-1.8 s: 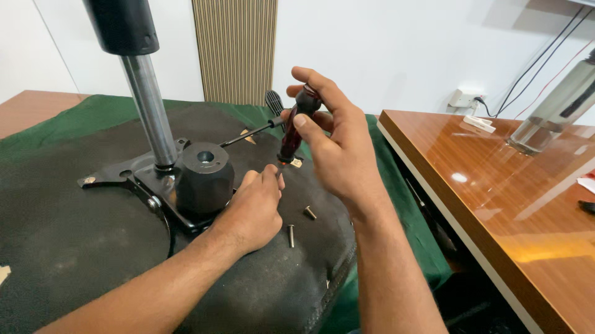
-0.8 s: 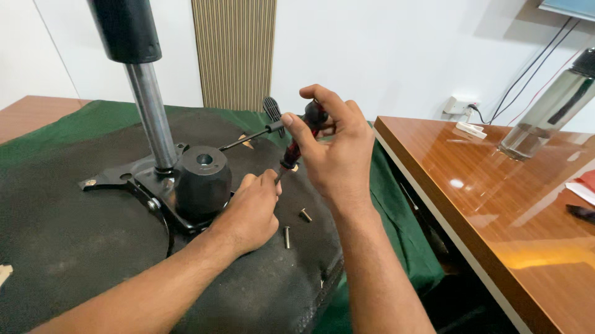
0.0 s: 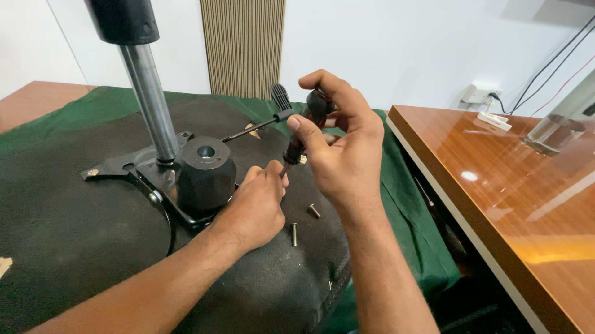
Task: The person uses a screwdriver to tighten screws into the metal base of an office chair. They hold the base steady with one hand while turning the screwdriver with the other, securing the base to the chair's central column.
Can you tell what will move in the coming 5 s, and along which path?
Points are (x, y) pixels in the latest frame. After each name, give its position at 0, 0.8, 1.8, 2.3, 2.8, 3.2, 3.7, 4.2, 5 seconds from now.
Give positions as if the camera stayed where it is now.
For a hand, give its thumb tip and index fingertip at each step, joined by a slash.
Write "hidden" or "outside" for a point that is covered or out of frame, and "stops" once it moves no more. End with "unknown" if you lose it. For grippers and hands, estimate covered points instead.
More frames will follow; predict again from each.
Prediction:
right hand: (289, 120)/(302, 82) (290, 132)/(291, 80) (301, 124)/(306, 70) (282, 118)/(297, 81) (298, 118)/(305, 58) (289, 113)/(311, 82) (301, 116)/(303, 70) (289, 109)/(308, 80) (288, 115)/(293, 80)

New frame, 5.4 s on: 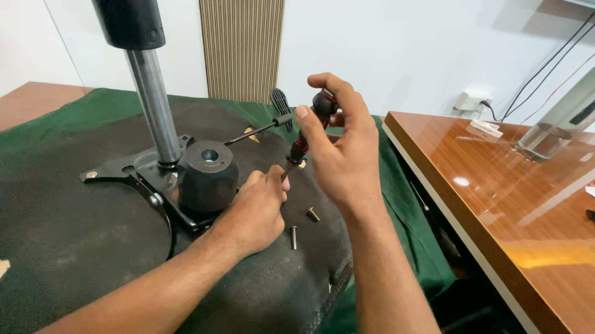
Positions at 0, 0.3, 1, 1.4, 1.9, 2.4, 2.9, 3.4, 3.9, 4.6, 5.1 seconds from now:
right hand: (300, 115)/(312, 85) (314, 116)/(308, 76) (309, 111)/(317, 86) (307, 116)/(307, 81) (311, 119)/(315, 73) (291, 121)/(294, 82) (306, 116)/(310, 73) (291, 123)/(295, 81) (299, 116)/(307, 79) (291, 120)/(296, 83) (299, 114)/(302, 71)

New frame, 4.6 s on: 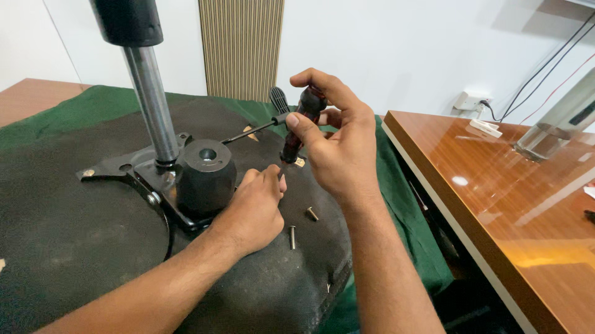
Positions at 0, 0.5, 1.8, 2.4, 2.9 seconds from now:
right hand: (289, 121)/(294, 84) (297, 115)/(300, 72) (290, 111)/(299, 78) (304, 114)/(308, 71) (286, 112)/(316, 82)

